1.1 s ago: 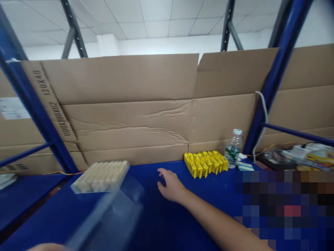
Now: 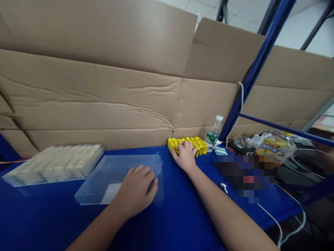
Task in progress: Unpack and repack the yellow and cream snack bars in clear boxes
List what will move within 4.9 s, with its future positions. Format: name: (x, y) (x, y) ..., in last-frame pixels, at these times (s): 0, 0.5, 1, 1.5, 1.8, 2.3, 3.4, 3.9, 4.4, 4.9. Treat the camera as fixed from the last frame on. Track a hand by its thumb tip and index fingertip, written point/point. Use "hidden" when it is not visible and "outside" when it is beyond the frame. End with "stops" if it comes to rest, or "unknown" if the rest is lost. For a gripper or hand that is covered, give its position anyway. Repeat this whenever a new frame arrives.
clear plastic box with white label: (120, 179) (115, 176) (115, 174) (115, 174) (117, 176) (129, 179) (152, 186) (156, 188) (162, 192) (146, 180)
yellow snack bar: (173, 148) (174, 156) (171, 164) (166, 165) (162, 171) (159, 169) (145, 179) (148, 178) (137, 194) (118, 182)
left hand: (156, 178)/(152, 186) (149, 174)/(147, 181) (148, 174)/(146, 181) (147, 172)/(147, 179) (152, 177)/(153, 184) (121, 154)/(116, 157) (138, 162)/(138, 157) (143, 162)/(143, 160) (149, 168)/(144, 160) (137, 162)/(131, 156)
right hand: (173, 150)/(177, 151) (181, 158)/(181, 159) (182, 167)/(177, 162) (172, 170)/(170, 167) (165, 176)/(162, 171) (168, 177)/(171, 170) (148, 191)/(154, 187) (151, 192)/(155, 187) (147, 208)/(139, 195) (160, 183)/(157, 179)

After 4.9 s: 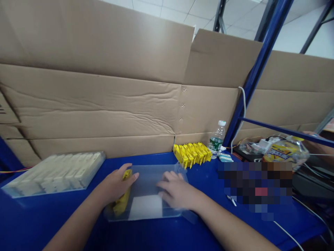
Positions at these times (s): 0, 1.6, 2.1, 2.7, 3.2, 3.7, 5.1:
clear plastic box with white label: (146, 192) (141, 186) (141, 186) (141, 186) (141, 186) (142, 185) (154, 195)
yellow snack bar: (180, 155) (188, 166) (191, 174) (194, 174) (190, 173) (173, 173) (128, 194)
left hand: (137, 172)/(132, 165) (129, 168)/(122, 163) unknown
right hand: (161, 195)/(158, 190) (189, 165)/(199, 165) (201, 178)/(200, 177) (204, 182)/(197, 175) (199, 181)/(195, 176) (180, 181)/(177, 173) (148, 218)/(147, 194)

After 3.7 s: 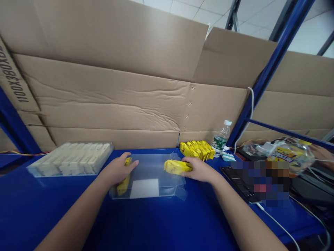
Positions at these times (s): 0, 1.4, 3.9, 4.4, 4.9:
clear plastic box with white label: (148, 176) (158, 185) (152, 179) stops
yellow snack bar: (177, 167) (135, 184) stops
yellow snack bar: (186, 150) (186, 150) (196, 166) (183, 168) (172, 170)
left hand: (137, 159)/(130, 154) (151, 164)/(144, 158) (145, 165)/(135, 157) (145, 165)/(135, 157) unknown
right hand: (184, 175)/(181, 167) (154, 204)/(153, 184) (202, 173)/(195, 169) (187, 173)/(179, 164) (176, 175)/(176, 169)

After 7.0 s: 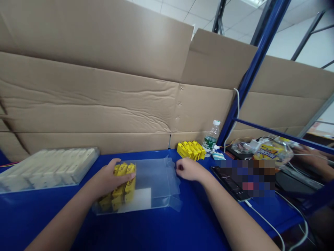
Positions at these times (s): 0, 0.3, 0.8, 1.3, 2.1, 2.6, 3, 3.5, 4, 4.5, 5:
yellow snack bar: (184, 151) (183, 152) (190, 161) (181, 167) (168, 169) (151, 171) (149, 174) (149, 181) (142, 186) stops
left hand: (135, 172)/(122, 161) (135, 171)/(122, 161) (135, 171)/(122, 161) (135, 172)/(122, 161) (135, 173)/(122, 161) (134, 173)/(123, 161) (135, 173)/(122, 161) (139, 173)/(125, 161) (139, 174)/(123, 160) (139, 176)/(123, 161) (142, 177)/(127, 158)
right hand: (178, 170)/(178, 173) (187, 152)/(189, 152) (195, 163)/(193, 160) (186, 173)/(181, 166) (173, 175)/(173, 165) (159, 176)/(160, 175) (153, 180)/(156, 177) (149, 197)/(153, 186) (147, 203)/(148, 194) (170, 181)/(168, 182) (191, 151)/(192, 153)

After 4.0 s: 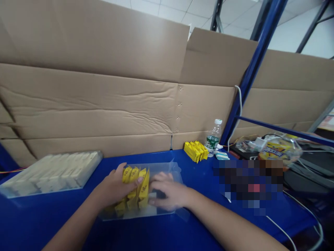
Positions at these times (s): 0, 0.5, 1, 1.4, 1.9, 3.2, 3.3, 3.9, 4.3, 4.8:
yellow snack bar: (190, 151) (190, 151) (190, 150) (190, 153) (189, 161) (179, 172) (178, 172) (166, 169) (160, 175) (151, 185)
left hand: (140, 176)/(125, 163) (141, 178)/(126, 163) (144, 179)/(129, 160) (144, 181)/(132, 164) (144, 182)/(132, 166) (145, 182)/(134, 169) (145, 182)/(134, 169) (143, 179)/(131, 168) (141, 178)/(129, 167) (141, 177)/(128, 167)
right hand: (149, 205)/(151, 196) (172, 183)/(170, 183) (193, 152)/(194, 153) (197, 155)/(195, 155) (194, 166)/(192, 159) (190, 173)/(179, 171) (188, 174)/(177, 170) (169, 175)/(172, 173) unknown

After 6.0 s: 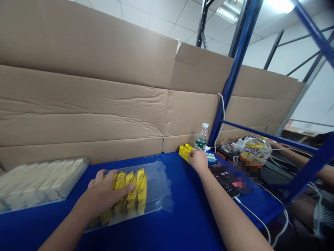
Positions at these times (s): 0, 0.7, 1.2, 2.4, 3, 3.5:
yellow snack bar: (185, 153) (178, 165) (171, 170) (153, 186) (149, 185) (147, 184)
right hand: (191, 156)/(190, 155) (185, 173)/(182, 166) (180, 171)/(172, 168) (163, 200)/(155, 187) (157, 200)/(151, 181) (152, 201)/(145, 181)

